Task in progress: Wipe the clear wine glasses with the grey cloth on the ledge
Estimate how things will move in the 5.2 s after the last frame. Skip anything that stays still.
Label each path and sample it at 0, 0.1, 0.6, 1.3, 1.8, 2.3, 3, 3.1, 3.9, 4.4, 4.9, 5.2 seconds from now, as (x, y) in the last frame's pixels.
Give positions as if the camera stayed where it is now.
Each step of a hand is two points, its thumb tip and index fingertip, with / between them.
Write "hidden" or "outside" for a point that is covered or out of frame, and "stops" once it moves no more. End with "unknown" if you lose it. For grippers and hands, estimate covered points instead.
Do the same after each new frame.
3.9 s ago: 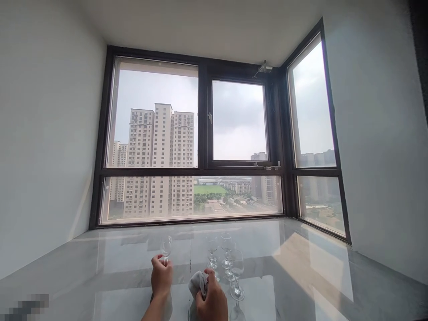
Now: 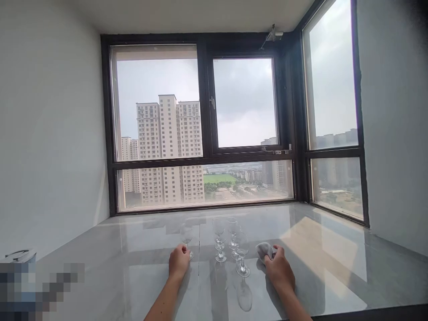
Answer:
clear wine glass: (220, 247) (220, 247) (220, 247) (220, 247) (221, 246) (200, 241) (187, 242) (186, 242) (180, 239) (178, 240) stops
clear wine glass: (187, 240) (186, 240) (186, 237) (182, 234) stops
left hand: (187, 251)/(188, 254) (186, 251)/(187, 251) (192, 258)/(191, 257) (196, 255)/(193, 246) (224, 278)/(226, 260) (210, 262)/(207, 260) (199, 258)/(193, 249) (200, 257)/(193, 248) (190, 255)/(186, 246) (186, 257)/(181, 247) (243, 295)/(240, 272) (253, 289)/(247, 270)

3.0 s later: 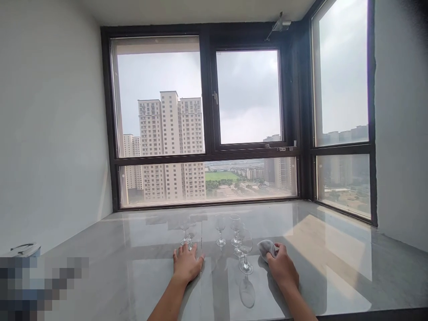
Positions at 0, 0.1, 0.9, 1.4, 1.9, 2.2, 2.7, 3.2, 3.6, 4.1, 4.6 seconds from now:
clear wine glass: (190, 239) (189, 239) (182, 236) (180, 237) stops
clear wine glass: (246, 253) (246, 253) (246, 253) (246, 253) (246, 253) (242, 255) (175, 249) (172, 246) stops
clear wine glass: (221, 232) (221, 232) (221, 232) (221, 232) (221, 232) (221, 232) (221, 232) (221, 232) (220, 230) (204, 229) (198, 228)
left hand: (202, 255)/(195, 246) (202, 254)/(195, 245) (193, 252)/(188, 242) (188, 253)/(183, 244) (247, 293)/(243, 269) (257, 287)/(250, 268) (187, 279)/(181, 262) (198, 276)/(196, 269) (232, 250)/(227, 239) (216, 246)/(209, 239) (213, 248)/(202, 238)

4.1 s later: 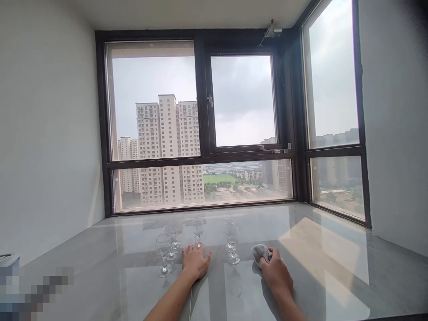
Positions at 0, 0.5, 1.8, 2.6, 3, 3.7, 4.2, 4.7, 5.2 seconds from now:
clear wine glass: (233, 247) (233, 247) (208, 243) (188, 243) stops
clear wine glass: (230, 235) (230, 235) (230, 235) (230, 235) (230, 235) (230, 235) (217, 250) (195, 262) (221, 246)
left hand: (210, 252)/(203, 245) (206, 254)/(196, 244) (219, 266)/(215, 255) (197, 262)/(191, 252) (226, 267)/(226, 256) (235, 267)/(232, 249) (224, 280)/(225, 264) (197, 278)/(200, 279) (210, 261)/(216, 253)

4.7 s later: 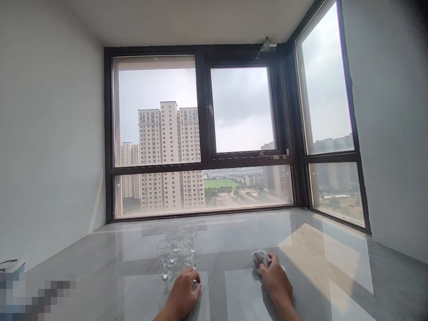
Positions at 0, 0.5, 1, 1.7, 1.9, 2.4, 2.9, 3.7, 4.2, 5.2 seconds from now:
grey cloth: (260, 259) (258, 259) (224, 262) (229, 263) (226, 263) (226, 265) (223, 267) (212, 274) (213, 273) (223, 262)
clear wine glass: (195, 269) (221, 252) (220, 257) (223, 261) (219, 264) (217, 269) (217, 259) (216, 246) (216, 246) (231, 242)
left hand: (197, 285)/(201, 287) (211, 268)/(217, 259) (214, 268)/(218, 267) (221, 264)/(221, 269) (221, 262)/(220, 269) (220, 264)/(219, 267) (214, 263)/(218, 255) (191, 263)/(194, 256) (197, 263)/(195, 249) (197, 262)/(196, 251)
right hand: (266, 262)/(267, 258) (265, 262)/(266, 256) (230, 266)/(230, 247) (230, 261)/(239, 247) (224, 264)/(233, 245) (228, 267)/(233, 249) (225, 269)/(229, 250) (218, 283)/(214, 263) (216, 280)/(213, 262) (225, 267)/(229, 261)

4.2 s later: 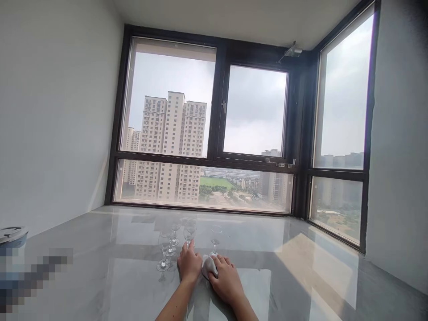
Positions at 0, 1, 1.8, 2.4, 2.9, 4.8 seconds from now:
grey cloth: (209, 267) (219, 258) (229, 255) (226, 254) (222, 255) (215, 258)
clear wine glass: (188, 239) (188, 239) (191, 240) (200, 239) (212, 251) hidden
clear wine glass: (215, 241) (230, 240) (238, 240) stops
left hand: (194, 255)/(193, 241) (194, 253)/(194, 243) (196, 254)/(197, 248) (199, 254)/(204, 254) (205, 260)/(211, 250) unknown
right hand: (212, 273)/(210, 256) (221, 263)/(225, 257) (232, 257)/(237, 247) (233, 261)/(235, 246) (228, 260)/(228, 244) (216, 262)/(221, 249)

